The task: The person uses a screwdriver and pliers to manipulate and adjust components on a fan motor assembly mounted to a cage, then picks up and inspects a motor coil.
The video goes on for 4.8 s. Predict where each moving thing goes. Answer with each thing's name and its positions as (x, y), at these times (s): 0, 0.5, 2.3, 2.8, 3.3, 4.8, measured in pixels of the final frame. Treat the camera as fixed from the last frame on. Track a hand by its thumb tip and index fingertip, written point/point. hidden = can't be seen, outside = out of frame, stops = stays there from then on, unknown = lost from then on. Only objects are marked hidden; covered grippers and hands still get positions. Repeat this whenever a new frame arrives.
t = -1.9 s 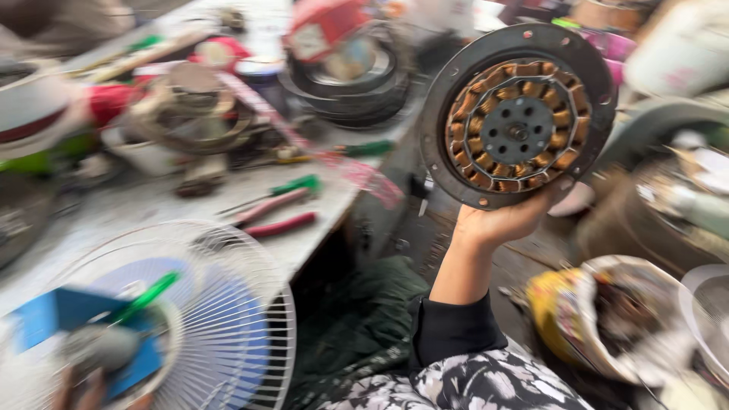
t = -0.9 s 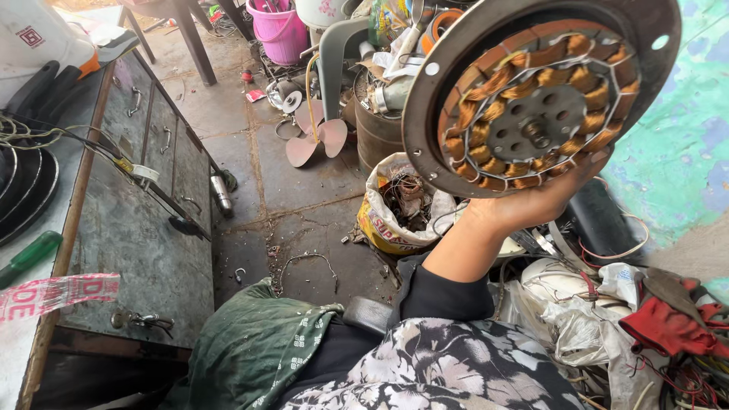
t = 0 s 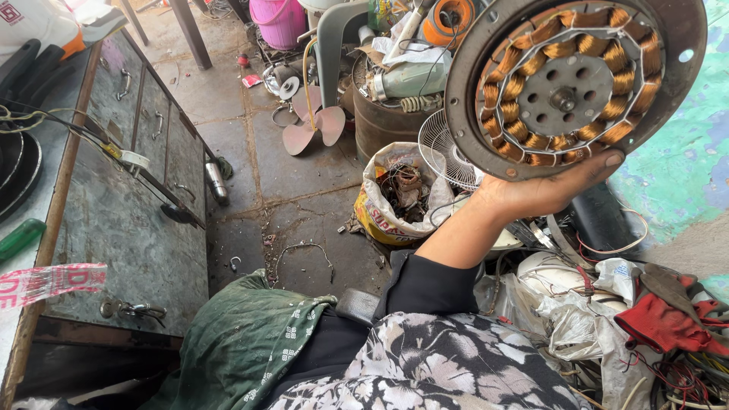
round motor stator with copper coils: (573, 82) (560, 72) (432, 142) (407, 201) hidden hidden
left hand: (561, 143)/(607, 134) (568, 115)/(609, 113) (105, 383)/(75, 380) unknown
right hand: (589, 130)/(576, 86) (576, 128)/(562, 88) (468, 126)/(465, 125) (396, 204)/(396, 194) (451, 235)/(447, 230) outside

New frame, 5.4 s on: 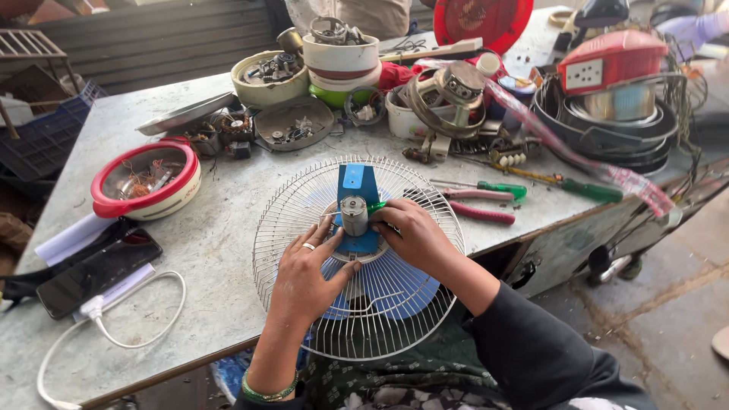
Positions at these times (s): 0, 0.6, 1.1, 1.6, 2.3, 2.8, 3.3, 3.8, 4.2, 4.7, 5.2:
small green-handled screwdriver: (377, 208) (364, 208) stops

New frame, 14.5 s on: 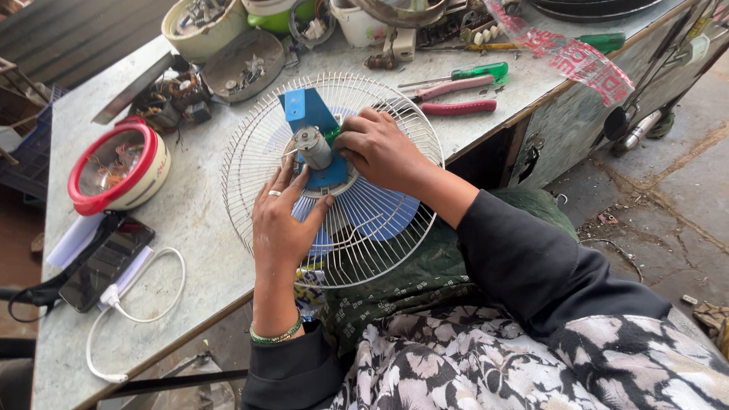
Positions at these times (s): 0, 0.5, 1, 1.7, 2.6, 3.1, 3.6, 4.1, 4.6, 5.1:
white fan cage with motor and blue bracket: (330, 173) (328, 173) (328, 174) (327, 175) (323, 175) (328, 182) (328, 177) (322, 178) (313, 178) (310, 176)
left hand: (329, 197)/(306, 166) (334, 200)/(310, 169) (335, 200)/(309, 169) (333, 201)/(309, 171) (327, 198)/(305, 171) (364, 194)/(336, 161) (357, 188)/(340, 170) (359, 190)/(334, 164) stops

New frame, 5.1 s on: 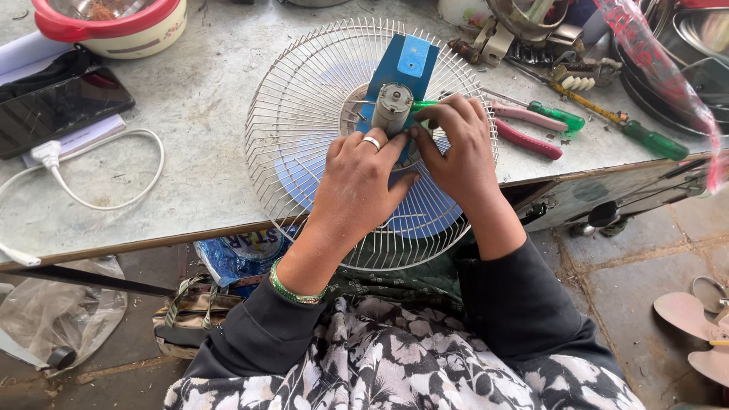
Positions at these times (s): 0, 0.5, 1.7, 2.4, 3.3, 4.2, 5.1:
small green-handled screwdriver: (421, 106) (424, 105) (425, 106) (423, 106) (421, 106) (487, 182) (498, 203)
white fan cage with motor and blue bracket: (374, 137) (375, 140) (372, 139) (369, 140) (376, 142) (397, 151) (403, 156)
left hand: (415, 178)/(401, 135) (410, 162)/(394, 136) (411, 162)/(394, 143) (410, 164)/(393, 148) (387, 148)/(372, 106) (420, 132)/(398, 98) (369, 138)/(378, 104)
right hand: (417, 131)/(420, 120) (425, 133)/(416, 120) (415, 130)/(423, 125) (419, 134)/(414, 125) (420, 125)/(422, 116) (502, 200)/(492, 171) (496, 217)/(487, 186)

